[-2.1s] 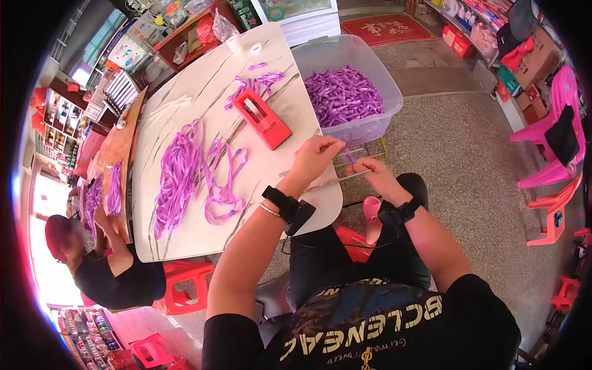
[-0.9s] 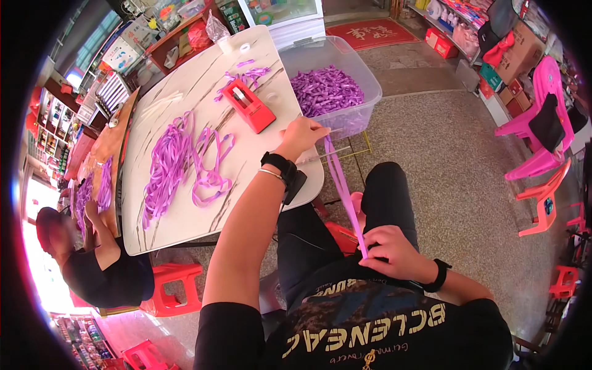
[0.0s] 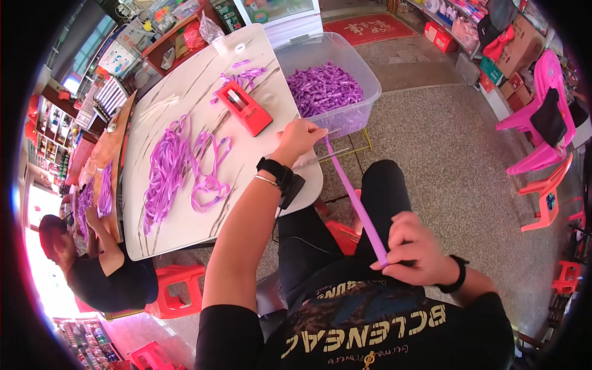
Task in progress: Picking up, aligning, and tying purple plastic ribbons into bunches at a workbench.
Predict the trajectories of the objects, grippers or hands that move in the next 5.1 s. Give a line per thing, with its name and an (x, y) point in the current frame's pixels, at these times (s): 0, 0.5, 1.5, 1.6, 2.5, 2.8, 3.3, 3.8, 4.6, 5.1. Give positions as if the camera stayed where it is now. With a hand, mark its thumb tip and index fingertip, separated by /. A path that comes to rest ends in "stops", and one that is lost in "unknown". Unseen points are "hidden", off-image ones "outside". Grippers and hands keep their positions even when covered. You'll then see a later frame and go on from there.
purple ribbon loop: (355, 201) (313, 96) (338, 178) (340, 177) (325, 141) (331, 153) (330, 151) (329, 147) (331, 150) (328, 146)
left hand: (325, 134)/(319, 136) (322, 135)/(315, 140) (324, 140)/(318, 140) (324, 140)/(318, 140) (316, 130)/(313, 136) (324, 137)/(320, 138) (326, 140)/(319, 139) (317, 162)/(328, 169) (306, 161)/(337, 158) (300, 160)/(320, 174)
right hand: (384, 272)/(381, 269) (303, 45)/(291, 50) (356, 216)/(351, 222) (359, 220)/(354, 226) (322, 116)/(316, 123) (333, 146)/(330, 152) (336, 163)/(335, 166) (335, 162)/(331, 165) (272, 94)/(274, 99) (243, 98)/(247, 103)

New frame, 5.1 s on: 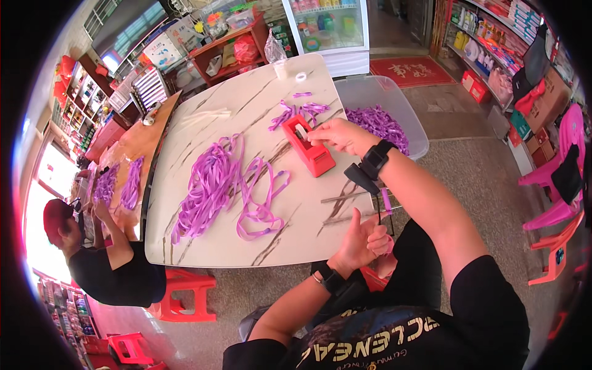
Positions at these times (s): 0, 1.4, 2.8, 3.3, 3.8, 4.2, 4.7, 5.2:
left hand: (356, 208)/(375, 225) (355, 209)/(391, 213) stops
right hand: (310, 135)/(312, 141) (386, 200)/(389, 200) (372, 202)/(362, 198) (377, 202)/(376, 206) (386, 197)/(388, 203) (391, 193)/(388, 203) (379, 200)/(384, 206) (371, 202)/(367, 205)

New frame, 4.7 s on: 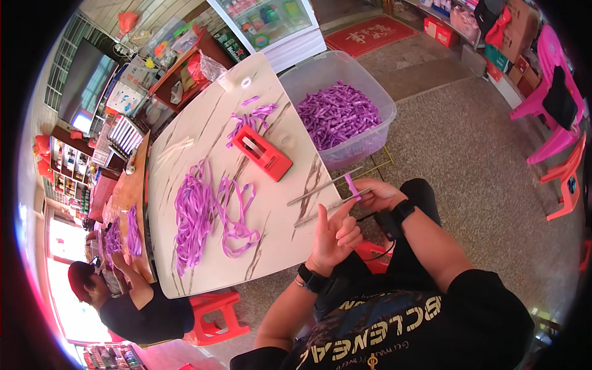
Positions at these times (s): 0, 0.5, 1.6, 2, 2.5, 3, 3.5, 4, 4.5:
purple ribbon loop: (352, 187) (351, 187) (352, 187) (350, 179) (353, 186) (353, 187) (357, 185) (380, 176) (393, 216)
left hand: (320, 205)/(358, 199) (320, 205)/(359, 200) (321, 204)/(358, 198) (322, 204)/(357, 199) (321, 205)/(357, 198) (320, 205)/(358, 199) (318, 204)/(362, 199) (326, 203)/(365, 201) (374, 218)/(380, 193)
right hand: (353, 183)/(359, 188) (345, 187)/(343, 191) (370, 164)/(366, 180) (347, 184)/(365, 183) (354, 181)/(353, 187) (350, 180)/(347, 187) (356, 173)/(349, 180) (380, 164)/(376, 168) (391, 206)/(386, 222)

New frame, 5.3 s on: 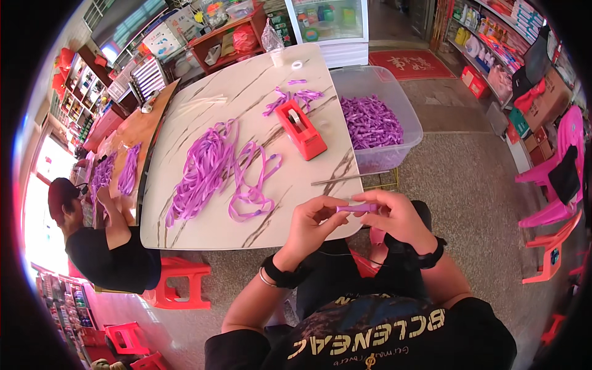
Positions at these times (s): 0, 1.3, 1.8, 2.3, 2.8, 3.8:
purple ribbon loop: (251, 190) (251, 190) (257, 196) (235, 165) (355, 183) (395, 204)
left hand: (345, 215)/(345, 204) (266, 168)/(252, 171) (261, 214)/(252, 211) (213, 135)/(217, 136) (358, 164)/(362, 166) (376, 211)/(373, 203)
right hand: (363, 214)/(358, 205) (330, 231)/(327, 223) (331, 231)/(328, 225) (330, 229)/(328, 223) (400, 177)/(384, 157) (402, 208)/(403, 197)

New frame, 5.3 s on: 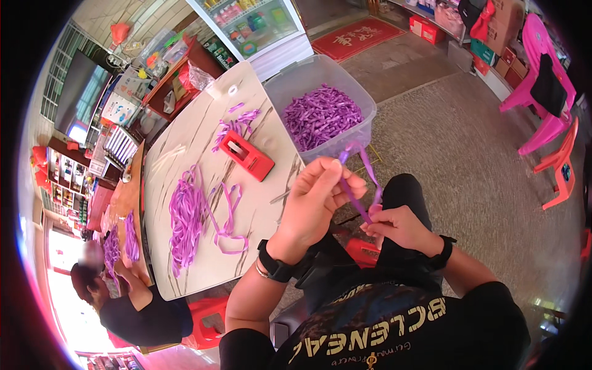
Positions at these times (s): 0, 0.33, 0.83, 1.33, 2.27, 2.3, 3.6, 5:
purple ribbon loop: (359, 185) (345, 200) (339, 223) (331, 256) (368, 191) (369, 187) (331, 176) (356, 223)
left hand: (331, 165)/(343, 173) (291, 186)/(302, 197) (285, 258)/(284, 266) (325, 252)/(323, 256) (319, 179)/(319, 172) (317, 176)/(317, 169) (325, 170)/(323, 170) (325, 164)/(320, 165)
right hand: (372, 228)/(366, 227) (383, 229)/(381, 225) (386, 203)/(383, 182) (344, 240)/(339, 236) (373, 177)/(374, 179) (371, 173)/(370, 175) (336, 183)/(334, 186) (385, 287)/(382, 284)

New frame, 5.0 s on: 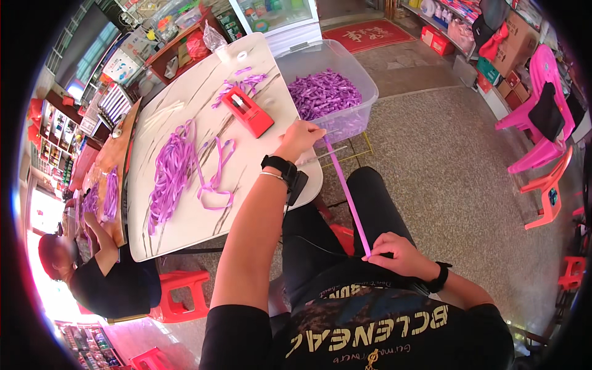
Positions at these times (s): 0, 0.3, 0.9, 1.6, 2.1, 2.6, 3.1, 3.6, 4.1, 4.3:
purple ribbon loop: (347, 194) (348, 197) (340, 114) (320, 130) (334, 161) (343, 176) (328, 134) (327, 141) (332, 152) (331, 152)
right hand: (373, 263)/(369, 260) (375, 265)/(370, 260) (350, 83)/(329, 79) (308, 98)/(305, 104) (343, 178)/(341, 185) (363, 210)/(357, 213) (331, 113)/(320, 114) (324, 123)/(320, 127) (335, 158)/(330, 160) (335, 159)/(332, 161)

